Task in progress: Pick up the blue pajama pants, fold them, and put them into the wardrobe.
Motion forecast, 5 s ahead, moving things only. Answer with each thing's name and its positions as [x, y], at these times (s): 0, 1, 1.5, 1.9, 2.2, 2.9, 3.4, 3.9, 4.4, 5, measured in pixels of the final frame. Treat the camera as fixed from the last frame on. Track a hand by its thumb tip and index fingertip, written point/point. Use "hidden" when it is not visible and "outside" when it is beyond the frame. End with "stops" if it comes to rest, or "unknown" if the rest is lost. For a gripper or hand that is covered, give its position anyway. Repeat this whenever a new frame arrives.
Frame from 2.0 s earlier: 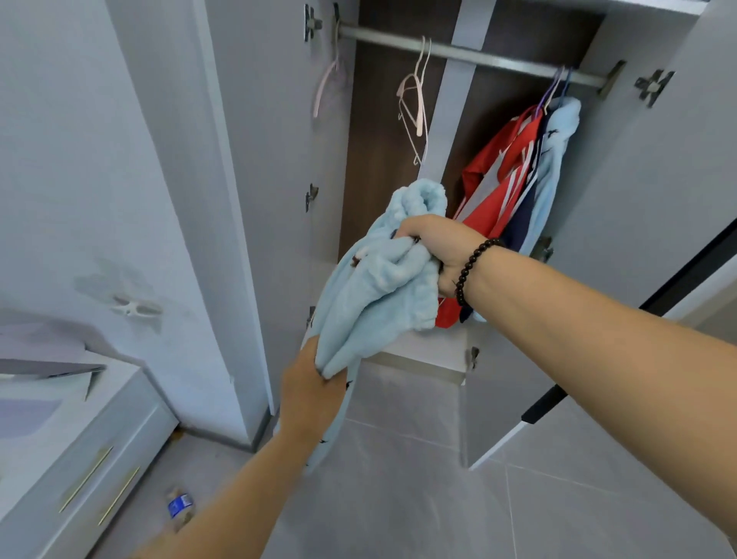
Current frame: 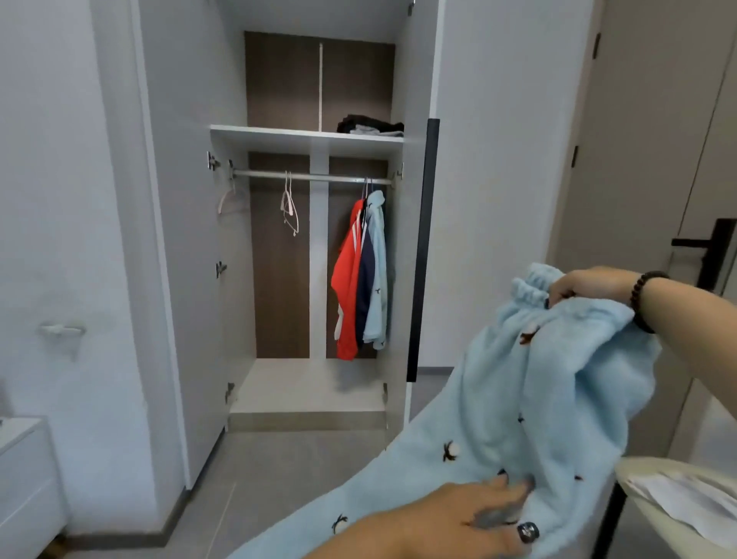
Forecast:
light blue fleece pajama pants: [518, 426] outside outside outside outside [313, 479] outside outside outside outside
left hand: [563, 532]/[570, 483] outside unknown
right hand: [555, 310]/[561, 315] [232, 537]/[243, 514] outside/[200, 536] outside/[205, 524] [221, 558]/[216, 525] [353, 415]/[353, 392] [359, 538]/[379, 489] [345, 552]/[354, 516] outside outside

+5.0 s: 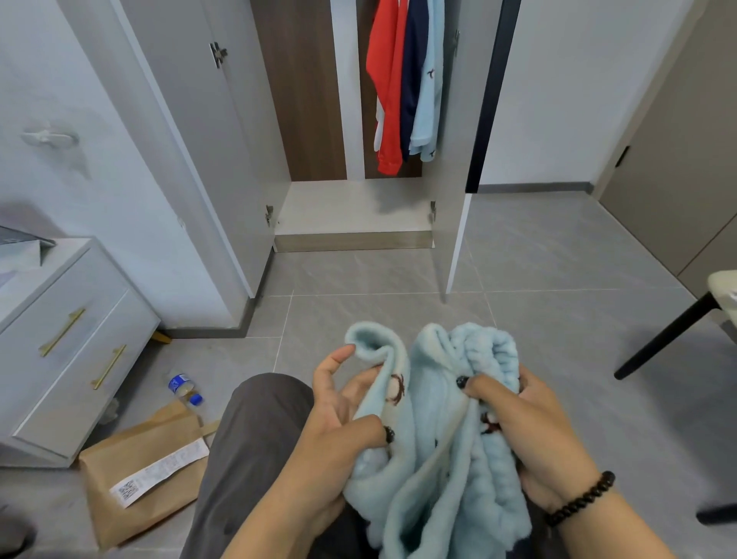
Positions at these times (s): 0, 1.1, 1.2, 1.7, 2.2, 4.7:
light blue fleece pajama pants: [438, 444] [335, 285] [296, 245] [240, 241] [433, 436] [308, 416]
left hand: [386, 441]/[363, 347] [383, 352]/[308, 290] [341, 299]/[262, 254] [388, 255]/[378, 173] [415, 429]/[410, 401] [190, 331]/[186, 311]
right hand: [457, 388]/[455, 371] [335, 210]/[347, 203] [295, 159]/[311, 155] [482, 67]/[508, 60] [568, 377]/[568, 376] [300, 458]/[327, 379]

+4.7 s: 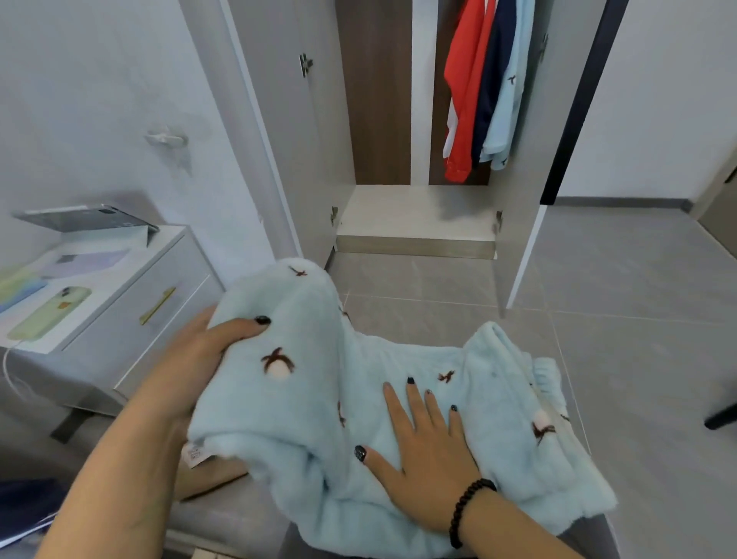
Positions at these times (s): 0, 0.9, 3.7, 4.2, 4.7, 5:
light blue fleece pajama pants: [374, 409] [514, 426] outside outside outside outside
left hand: [280, 314]/[275, 297] [462, 353]/[458, 316] unknown
right hand: [362, 448]/[391, 377] [554, 418]/[582, 352] outside unknown

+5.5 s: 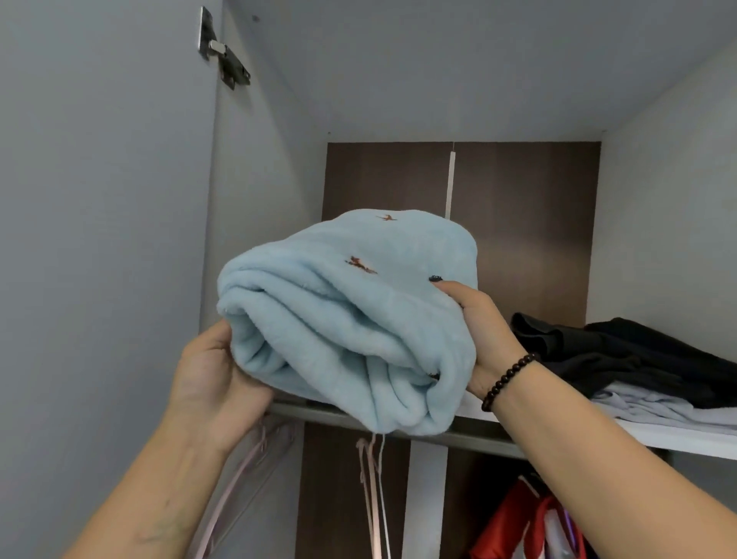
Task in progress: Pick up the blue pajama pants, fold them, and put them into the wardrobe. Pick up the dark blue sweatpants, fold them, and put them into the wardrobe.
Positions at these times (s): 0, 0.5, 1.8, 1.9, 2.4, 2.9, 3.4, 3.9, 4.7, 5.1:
light blue fleece pajama pants: [351, 317] [318, 329] [302, 324] [304, 322] [307, 315] stops
left hand: [255, 307]/[279, 289] [242, 303]/[254, 295] [288, 319]/[289, 316] [286, 322]/[290, 313] [285, 372]/[280, 406] outside unknown
right hand: [423, 288]/[408, 289] [364, 322]/[368, 325] [328, 324]/[330, 322] [335, 319]/[334, 322] [333, 386]/[331, 351] outside/[265, 550] unknown

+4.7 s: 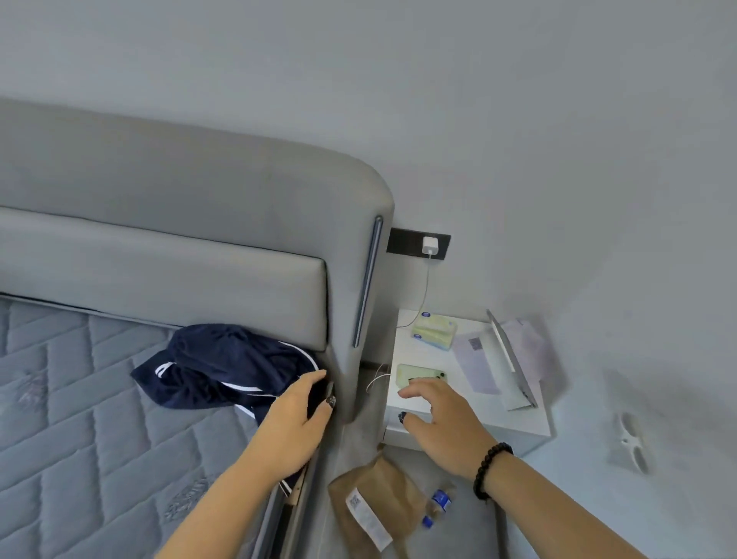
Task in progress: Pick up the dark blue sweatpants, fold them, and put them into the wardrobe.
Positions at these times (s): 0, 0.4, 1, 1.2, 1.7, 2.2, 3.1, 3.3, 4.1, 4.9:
dark blue sweatpants with white stripes: [230, 369] [230, 369] [233, 361] [235, 367] [227, 331] [249, 333] [357, 526] outside hidden hidden
left hand: [326, 400]/[326, 366] [267, 344]/[237, 316] [233, 352]/[206, 372] [227, 353]/[212, 373] [228, 331]/[228, 319] [286, 349]/[297, 338] outside/[324, 519] outside/[343, 528] unknown
right hand: [403, 413]/[393, 392] [343, 338]/[336, 332] [290, 327]/[283, 322] [290, 337]/[282, 334] [266, 323]/[266, 322] [278, 304]/[285, 310] [453, 502]/[435, 486] outside/[486, 553] unknown

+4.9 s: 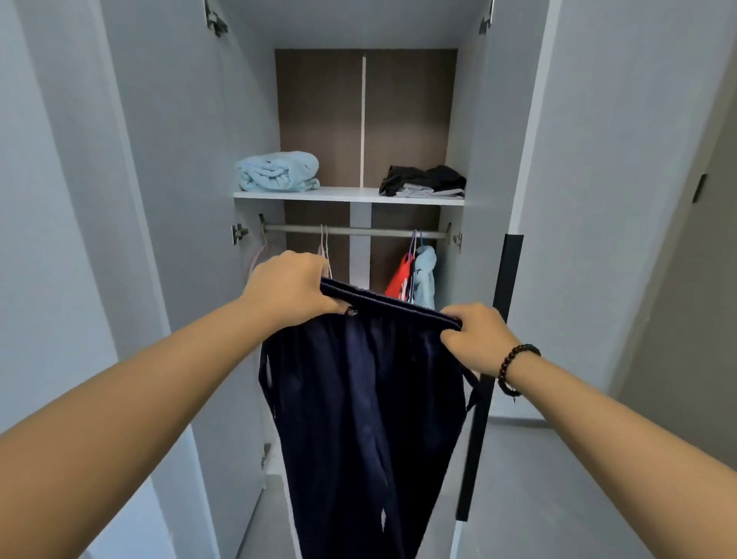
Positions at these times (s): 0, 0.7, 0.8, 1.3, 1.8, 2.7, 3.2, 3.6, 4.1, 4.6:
dark blue sweatpants with white stripes: [368, 421] [391, 432] [391, 432] [349, 394] [341, 370] [321, 414] [341, 427] [316, 494] outside outside
left hand: [354, 306]/[316, 289] [326, 330]/[323, 332] [323, 327]/[325, 330] [349, 302]/[356, 298] [347, 294]/[355, 278] [316, 324]/[325, 313] [316, 347]/[326, 337] [318, 429]/[318, 400] outside outside
right hand: [450, 331]/[439, 343] [446, 302]/[460, 310] [445, 308]/[458, 317] [369, 289]/[368, 287] [328, 286]/[351, 286] [340, 332]/[371, 335] [357, 353]/[353, 345] [338, 406]/[341, 403] [168, 525]/[168, 529] outside

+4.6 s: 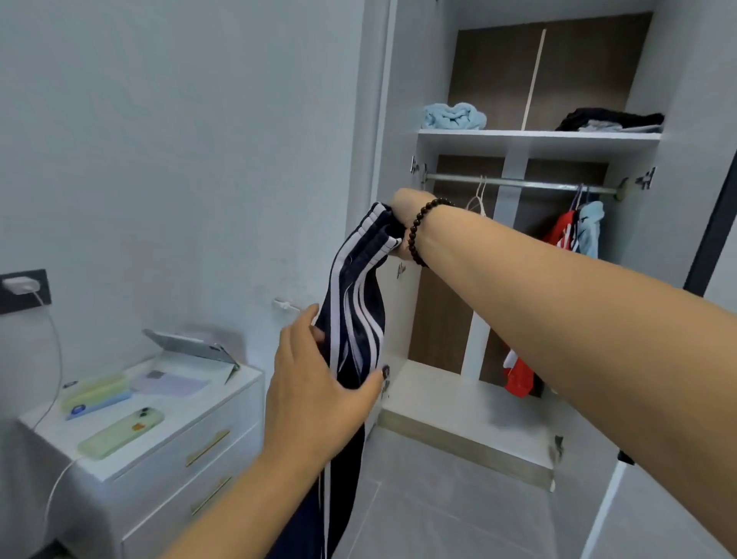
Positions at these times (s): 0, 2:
dark blue sweatpants with white stripes: [346, 375] outside
left hand: [385, 371]/[323, 304] outside
right hand: [389, 207]/[386, 211] [678, 505]/[681, 491]

